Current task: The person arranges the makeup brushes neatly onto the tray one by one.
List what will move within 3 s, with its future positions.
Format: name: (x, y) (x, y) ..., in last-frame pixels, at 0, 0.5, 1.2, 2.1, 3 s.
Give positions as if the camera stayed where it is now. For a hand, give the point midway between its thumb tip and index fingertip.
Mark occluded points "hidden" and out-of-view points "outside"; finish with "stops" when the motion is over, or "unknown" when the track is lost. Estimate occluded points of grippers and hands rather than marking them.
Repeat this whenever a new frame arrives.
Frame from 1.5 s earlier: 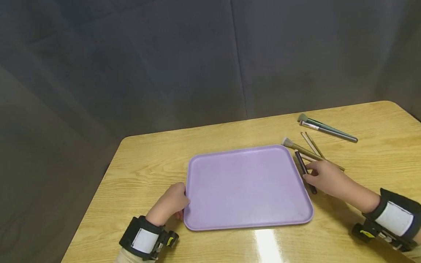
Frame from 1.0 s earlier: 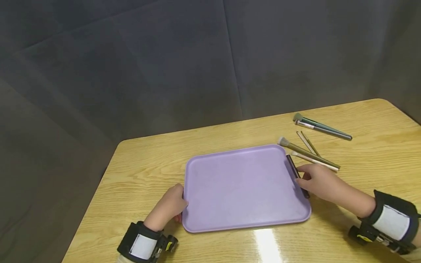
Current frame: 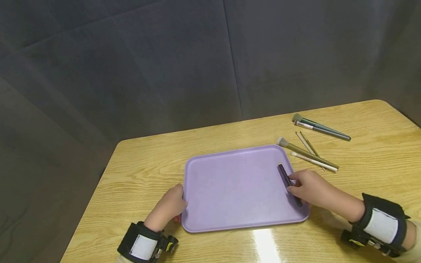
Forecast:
right hand: (283, 182) (282, 189) (284, 186) (301, 166) (309, 164)

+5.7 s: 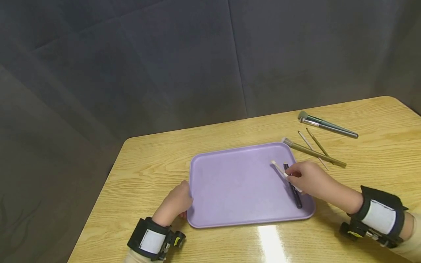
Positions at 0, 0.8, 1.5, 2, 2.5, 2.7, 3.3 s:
small white makeup brush: (286, 176) (277, 182) stops
right hand: (282, 175) (271, 178) (270, 183) (284, 168) (299, 159) (304, 158) unknown

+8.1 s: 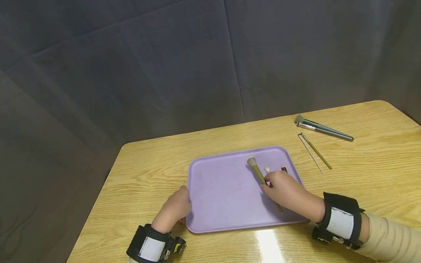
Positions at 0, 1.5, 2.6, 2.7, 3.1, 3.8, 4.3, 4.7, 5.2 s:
large olive-handled makeup brush: (265, 185) (261, 192) stops
right hand: (261, 184) (258, 191) (262, 185) (263, 183) (270, 181) (273, 180) (278, 179) (282, 178) (284, 177)

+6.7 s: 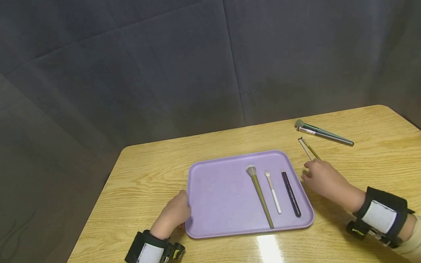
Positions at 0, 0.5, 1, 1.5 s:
right hand: (300, 172) (309, 169) (313, 167) unknown

